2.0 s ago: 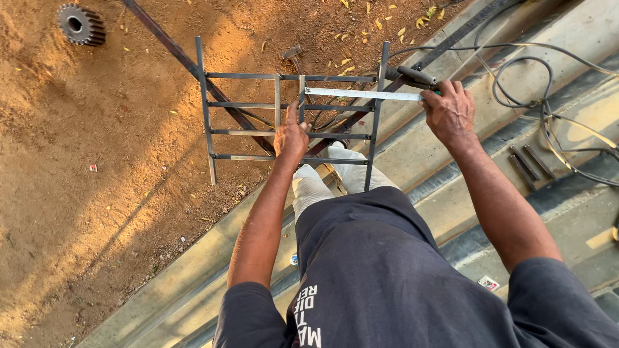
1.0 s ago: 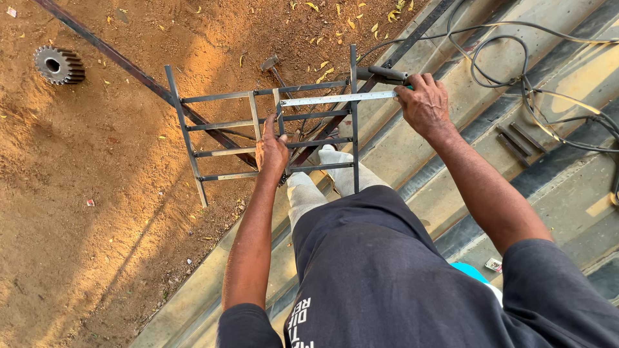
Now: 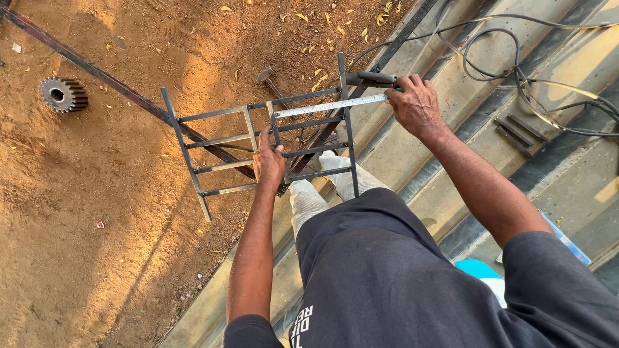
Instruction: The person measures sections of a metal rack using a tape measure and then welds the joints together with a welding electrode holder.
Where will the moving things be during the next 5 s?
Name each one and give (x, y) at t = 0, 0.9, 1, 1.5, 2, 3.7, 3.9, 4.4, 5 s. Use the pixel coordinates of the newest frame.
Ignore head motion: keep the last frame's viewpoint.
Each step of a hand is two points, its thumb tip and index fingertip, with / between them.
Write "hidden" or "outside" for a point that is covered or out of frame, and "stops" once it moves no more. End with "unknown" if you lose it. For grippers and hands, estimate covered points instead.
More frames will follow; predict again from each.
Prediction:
tape measure: (395, 93) (409, 146) (407, 152) (400, 156) (399, 157) (458, 247) (488, 310) outside hidden
short square metal bar: (276, 133) (279, 133) (279, 133) (278, 134) (276, 134) (264, 126) (266, 125) (262, 115) (278, 127)
left hand: (278, 149)/(269, 125) (277, 145)/(269, 121) (276, 141)/(266, 117) (278, 143)/(269, 113) (281, 142)/(270, 118) (270, 130)/(257, 105) (269, 124)/(257, 102) (259, 107)/(253, 97) (283, 132)/(266, 108)
right hand: (390, 101)/(389, 95) (403, 154)/(402, 150) (402, 158)/(401, 155) (395, 162)/(394, 158) (394, 163)/(393, 161) (463, 239)/(472, 235) (495, 301)/(500, 300) outside (373, 238)/(378, 232)

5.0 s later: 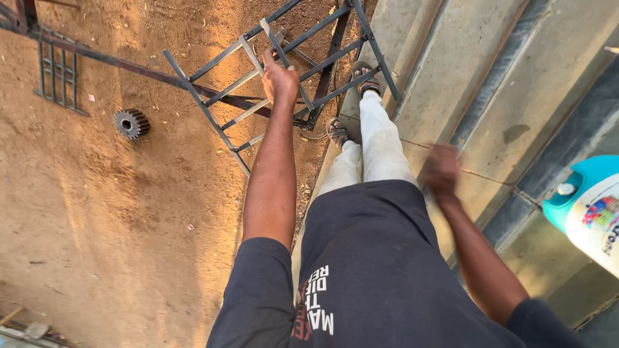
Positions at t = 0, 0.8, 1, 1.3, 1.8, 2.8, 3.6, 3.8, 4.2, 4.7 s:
black welding electrode holder: outside outside outside outside outside (368, 83) (324, 78) stops
left hand: (293, 68)/(268, 47) (299, 73)/(276, 51) (299, 68)/(273, 43) (300, 68)/(276, 44) (296, 85)/(275, 63) (297, 68)/(275, 46) (295, 73)/(276, 49) stops
right hand: (435, 159)/(440, 149) (324, 115)/(312, 111) (324, 115)/(314, 111) (326, 116)/(312, 111) outside (347, 104)/(384, 56) (303, 102)/(334, 51) stops

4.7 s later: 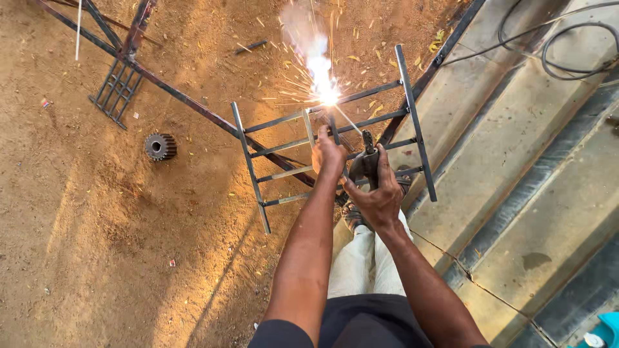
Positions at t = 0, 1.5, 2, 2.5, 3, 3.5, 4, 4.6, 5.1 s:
black welding electrode holder: (368, 163) (372, 166) (400, 176) (409, 236) (344, 272) (341, 267) (339, 267) (335, 265) (334, 263)
left hand: (339, 147)/(328, 126) (340, 144)/(328, 119) (336, 143)/(325, 123) (324, 123)/(326, 120) (330, 112)/(340, 117) (339, 109)/(330, 109) (348, 125)/(333, 106) (339, 118)/(328, 104) (342, 121)/(326, 104)
right hand: (346, 181)/(383, 144) (345, 181)/(382, 147) (385, 185)/(397, 171) (404, 248)/(419, 224) (347, 282)/(352, 259) (342, 275)/(350, 254) (338, 273)/(350, 254) (333, 272)/(347, 252) (332, 272)/(346, 251)

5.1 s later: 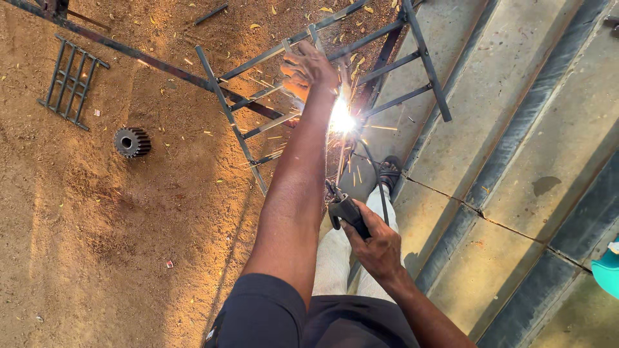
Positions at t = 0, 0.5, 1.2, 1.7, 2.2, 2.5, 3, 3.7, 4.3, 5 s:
black welding electrode holder: (345, 211) (364, 208) (375, 162) (368, 128) (364, 124) (369, 123) (364, 127) (343, 131) stops
left hand: (325, 65)/(305, 45) (308, 83)/(287, 72) (352, 172)/(363, 178) (340, 149)/(351, 148) (341, 146)/(352, 146) (354, 140)/(358, 137) (344, 149)/(346, 143) (341, 158)/(344, 151) (344, 152)/(348, 148) (346, 153)/(350, 148)
right hand: (343, 224)/(355, 199) (366, 221)/(381, 199) (386, 161)/(380, 147) (355, 155)/(382, 101) (347, 155)/(379, 96) (359, 144)/(368, 110) (370, 150)/(377, 122) (357, 156)/(357, 131) (357, 152)/(356, 131) (359, 152)/(359, 129)

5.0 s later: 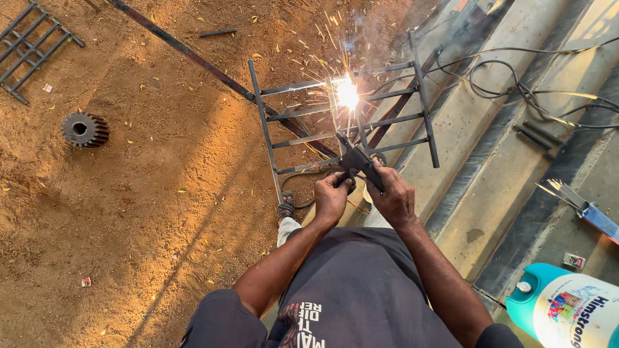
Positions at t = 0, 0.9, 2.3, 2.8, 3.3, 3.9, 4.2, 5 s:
black welding electrode holder: (358, 161) (357, 158) (341, 164) (342, 163) (342, 164) (380, 171) (377, 176) (372, 177)
left hand: (350, 181)/(353, 177) (350, 178)/(351, 173) (337, 182)/(340, 179) (338, 181)/(341, 179) (338, 181)/(341, 178) (359, 192)/(359, 181) (363, 196)/(359, 186) (362, 197)/(357, 187)
right hand: (368, 180)/(375, 161) (367, 178)/(376, 161) (352, 181)/(357, 163) (352, 180)/(356, 163) (353, 181)/(356, 162) (379, 191)/(386, 181) (376, 196)/(379, 188) (370, 195)/(371, 188)

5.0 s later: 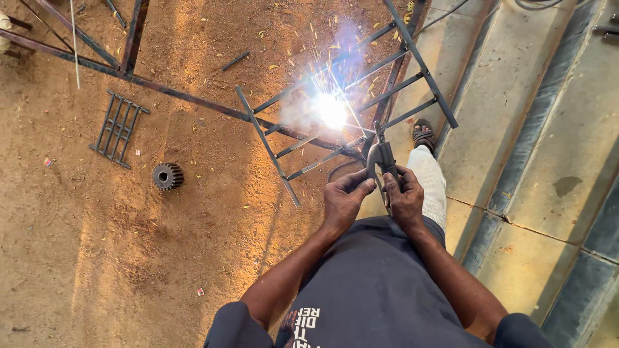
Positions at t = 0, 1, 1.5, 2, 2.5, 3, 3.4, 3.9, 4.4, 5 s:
black welding electrode holder: (382, 158) (380, 158) (388, 157) (400, 151) (395, 152) (395, 152) (394, 153) (409, 152) (392, 188) (392, 180)
left hand: (371, 182)/(368, 173) (370, 182)/(367, 171) (375, 183)/(372, 172) (387, 174)/(384, 163) (384, 174)/(381, 163) (385, 174)/(381, 163) (385, 175)/(381, 163) (388, 179)/(387, 169) (373, 211)/(372, 202) (379, 203)/(378, 195)
right hand: (387, 176)/(390, 168) (384, 176)/(386, 170) (391, 176)/(393, 166) (402, 170)/(403, 162) (397, 171)/(398, 164) (397, 171)/(397, 166) (396, 171)/(397, 165) (406, 173)/(411, 163) (397, 204)/(409, 189) (399, 198)/(402, 188)

